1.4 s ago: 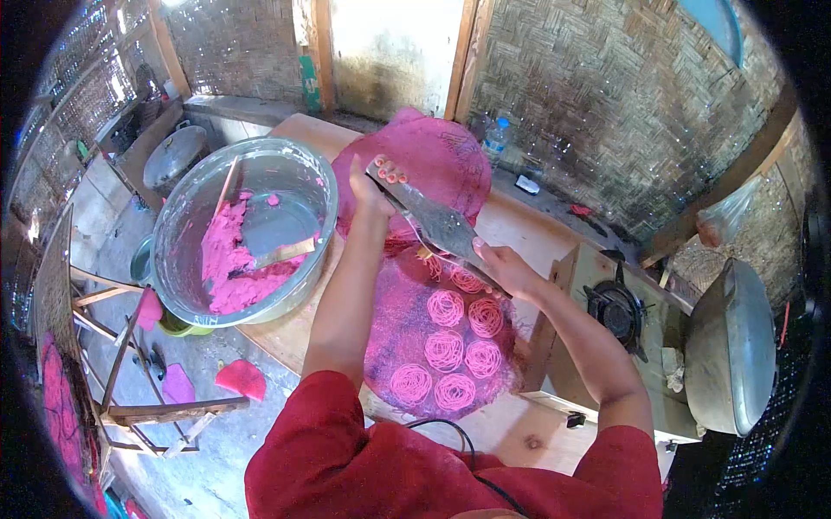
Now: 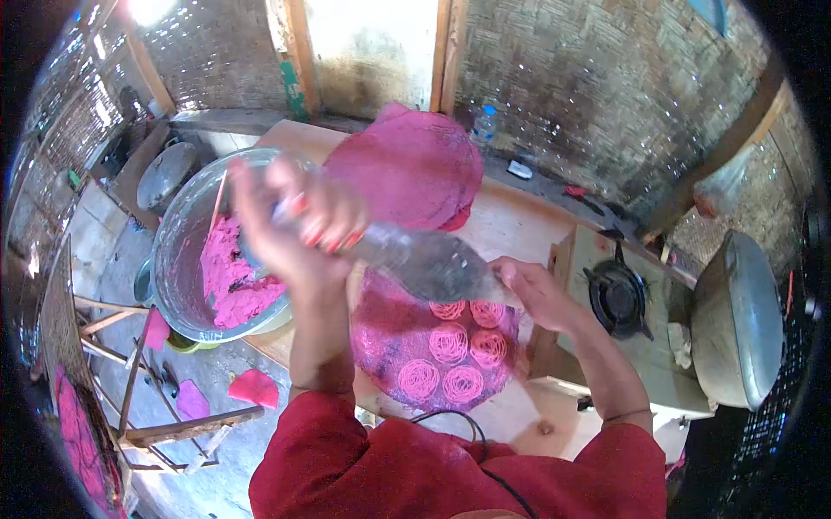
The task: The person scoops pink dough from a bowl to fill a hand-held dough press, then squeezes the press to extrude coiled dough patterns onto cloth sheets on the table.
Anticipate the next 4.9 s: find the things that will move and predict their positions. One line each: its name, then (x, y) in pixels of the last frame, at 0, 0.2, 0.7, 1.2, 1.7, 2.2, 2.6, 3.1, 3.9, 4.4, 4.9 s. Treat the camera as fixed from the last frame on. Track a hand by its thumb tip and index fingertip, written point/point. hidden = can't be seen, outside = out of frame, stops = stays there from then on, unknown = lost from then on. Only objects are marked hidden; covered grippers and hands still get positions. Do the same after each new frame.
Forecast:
wooden press half with plunger: (422, 262) (348, 365) (277, 395) (248, 409) (228, 408) (223, 416) (221, 416) (224, 419) (229, 422) (227, 435) (223, 434)
round purple mesh sheet with dough coils: (435, 337) (435, 337) (435, 337) (433, 340) (429, 347) (432, 343) (427, 361) (441, 339) (422, 341) (427, 349) (441, 335)
left hand: (220, 172)/(287, 207) (109, 375)/(206, 408) (182, 347)/(222, 369) (175, 347)/(203, 370) (164, 350)/(191, 371) (168, 367)/(194, 386) (166, 366)/(190, 385) (168, 381)/(197, 397) (174, 415)/(206, 424) (165, 410)/(191, 422) (163, 398)/(189, 411)
right hand: (504, 266)/(486, 280) (522, 363)/(511, 355) (511, 396)/(510, 392) (488, 402)/(496, 400) (381, 397)/(383, 391) (357, 385)/(363, 379) (382, 430)/(381, 423) (494, 287)/(501, 281) (337, 372)/(344, 363) (343, 384)/(346, 376) (515, 315)/(521, 315)

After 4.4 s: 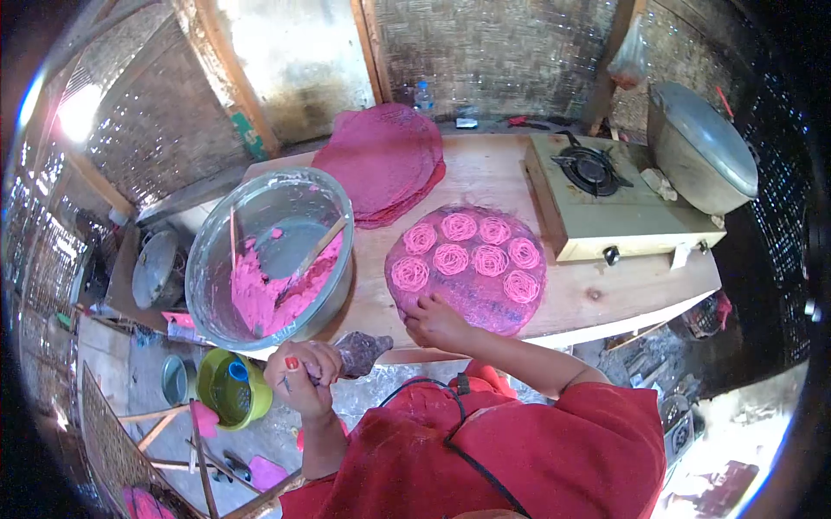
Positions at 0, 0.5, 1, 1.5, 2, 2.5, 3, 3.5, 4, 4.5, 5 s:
wooden press half with plunger: (357, 353) (352, 356) (349, 356) (372, 353) (493, 415) (575, 415) (721, 480) (683, 349) (612, 356) (483, 517) (505, 486)
wooden press half with brass cylinder: hidden hidden hidden hidden hidden (540, 433) (648, 392) (467, 437) (479, 491) (354, 510) (417, 442)
left hand: (285, 357)/(312, 372) (279, 347)/(306, 362) (277, 363)/(305, 373) (319, 372)/(331, 365) (377, 479)/(423, 439) (567, 423)/(569, 398) (651, 455)/(649, 438) (495, 436)/(483, 424) (524, 473)/(492, 446) (377, 503)/(378, 498) (436, 436)/(441, 440)
right hand: (416, 326)/(414, 320) (519, 222)/(523, 221) (509, 205)/(510, 198) (461, 359)/(462, 357) (500, 418)/(508, 379) (649, 413)/(641, 402) unknown

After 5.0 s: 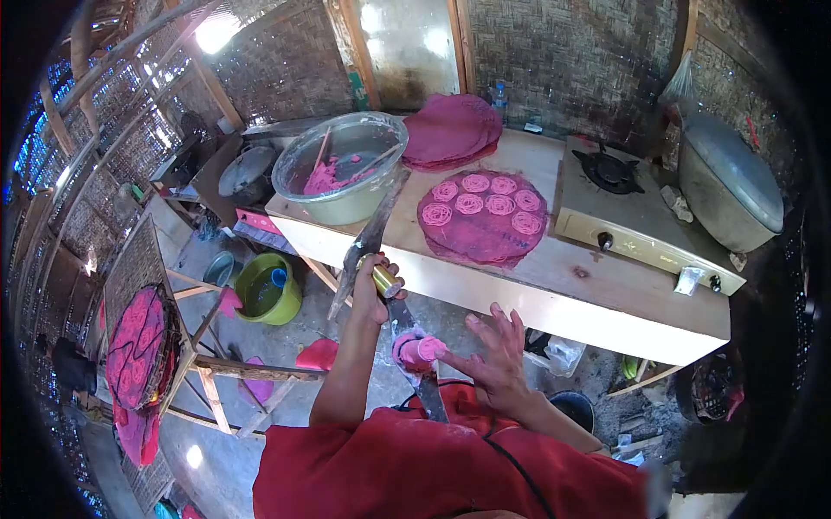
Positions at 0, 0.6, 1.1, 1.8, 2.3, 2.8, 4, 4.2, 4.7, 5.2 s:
wooden press half with plunger: (413, 352) (423, 348) (421, 353) (415, 357) (412, 356) (404, 348) (295, 230) (297, 223) (263, 202) (248, 151)
wooden press half with brass cylinder: (366, 252) (380, 246) (377, 250) (370, 257) (366, 258) (356, 255) (276, 182) (276, 183) (254, 163) (298, 126)
flat wooden dough spatula: (374, 162) (374, 162) (374, 162) (374, 162) (374, 162) (374, 162) (374, 162) (370, 162) (358, 162) (333, 111)
left hand: (380, 255)/(383, 264) (396, 251)/(398, 258) (393, 255)/(395, 260) (386, 262)/(388, 266) (381, 261)/(384, 268) (372, 258)/(375, 265) (288, 185)/(289, 185) (290, 183)/(290, 184) (268, 164)/(262, 158) (299, 122)/(295, 117)
right hand: (476, 360)/(442, 356) (479, 363)/(447, 359) (469, 365)/(440, 356) (477, 363)/(444, 357) (483, 368)/(456, 352) (467, 369)/(437, 350) (352, 152)/(356, 155) (344, 175)/(347, 178) (372, 136)/(364, 143) (346, 95)/(349, 92)

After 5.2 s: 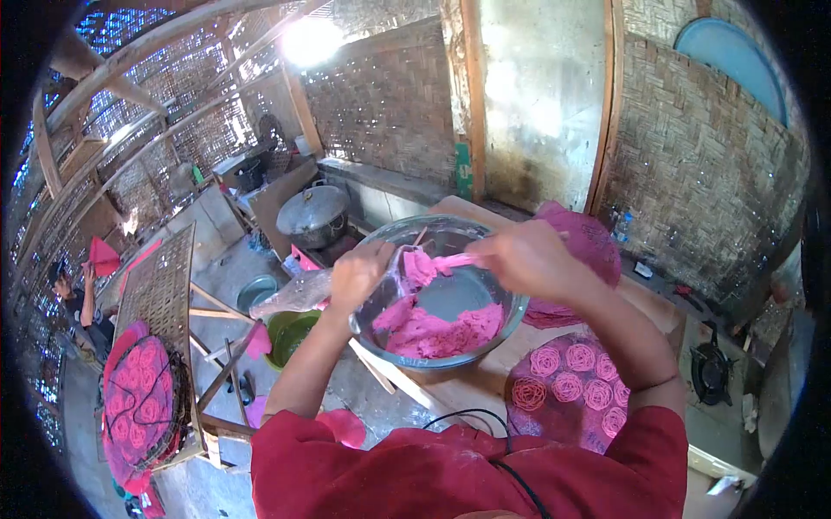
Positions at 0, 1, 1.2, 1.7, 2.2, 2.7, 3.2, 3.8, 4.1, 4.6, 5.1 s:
wooden press half with plunger: (305, 293) (305, 289) (281, 326) (304, 309) (302, 320) (309, 299) (347, 324) (382, 334) (441, 338) (589, 298) (604, 381)
wooden press half with brass cylinder: (393, 272) (391, 278) (348, 249) (387, 282) (362, 238) (370, 228) (267, 202) (320, 224) (369, 233) (492, 339) (549, 398)
flat wooden dough spatula: (452, 261) (439, 275) (448, 248) (447, 293) (427, 279) (410, 289) (433, 274) (494, 325) (482, 335) stops
left hand: (395, 267)/(391, 255) (390, 265)/(387, 252) (364, 250)/(350, 241) (394, 277)/(386, 264) (379, 242)/(369, 229) (371, 227)/(352, 209) (284, 194)/(303, 204) (327, 216)/(346, 231) (381, 225)/(394, 235) (515, 366)/(522, 332) (555, 433)/(574, 398)
right hand: (487, 264)/(491, 256) (466, 294)/(452, 275) (498, 281)/(487, 260) (486, 313)/(468, 292) (466, 315)/(455, 286) (455, 327)/(440, 295) (495, 295)/(472, 270) (427, 306)/(398, 335) (471, 316)/(414, 349) (593, 350)/(602, 307) (594, 436)/(622, 380)

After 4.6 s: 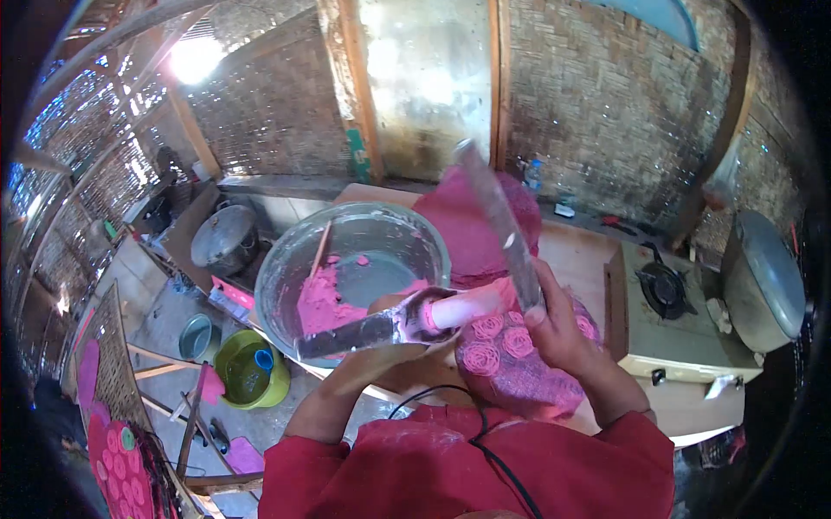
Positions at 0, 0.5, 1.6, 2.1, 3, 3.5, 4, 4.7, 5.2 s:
wooden press half with plunger: (509, 247) (554, 328) (558, 334) (562, 333) (562, 323) (571, 321) (574, 324) (581, 328) (599, 350)
wooden press half with brass cylinder: (418, 317) (502, 360) (540, 361) (545, 361) (544, 349) (557, 344) (561, 345) (565, 351) (585, 369)
left hand: (452, 338)/(448, 301) (521, 393)/(528, 352) (476, 283)/(492, 278) (473, 274)/(488, 274) (483, 258)/(497, 262) (490, 263)/(504, 265) (498, 262)/(506, 268) (502, 262)/(519, 271) (531, 286)/(540, 297)
right hand: (529, 299)/(527, 253) (563, 387)/(573, 321) (593, 364)/(573, 383) (604, 366)/(593, 387) (601, 355)/(582, 372) (609, 343)/(600, 366) (612, 348)/(606, 369) (619, 344)/(599, 367) (631, 367)/(626, 390)

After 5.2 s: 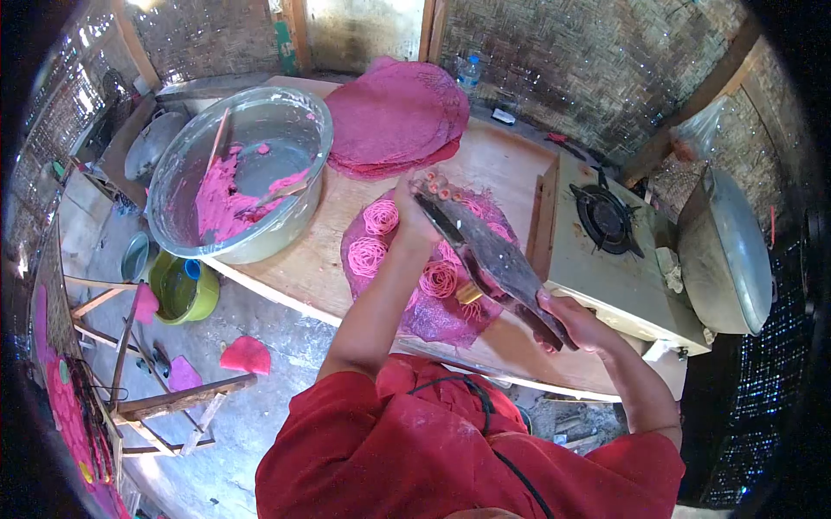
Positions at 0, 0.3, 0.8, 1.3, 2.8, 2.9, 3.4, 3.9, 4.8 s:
wooden press half with plunger: (500, 262) (515, 270) (508, 273) (464, 280) (416, 291) (411, 301) (241, 316) (237, 321) hidden
wooden press half with brass cylinder: (478, 284) (494, 292) (490, 294) (444, 301) (406, 315) (396, 321) hidden hidden hidden
left hand: (415, 168)/(425, 182) (430, 174)/(438, 189) (426, 184)/(431, 198) (376, 182)/(385, 199) (319, 217)/(329, 237) (291, 218)/(303, 243) (110, 360)/(160, 360) (68, 294)/(97, 322) unknown
right hand: (543, 295)/(536, 325) (561, 301)/(551, 329) (550, 302)/(547, 328) (507, 306)/(498, 337) (467, 313)/(475, 331) (466, 318)/(468, 338) (455, 292)/(452, 286) (331, 352)/(317, 294) (372, 171)/(377, 155)

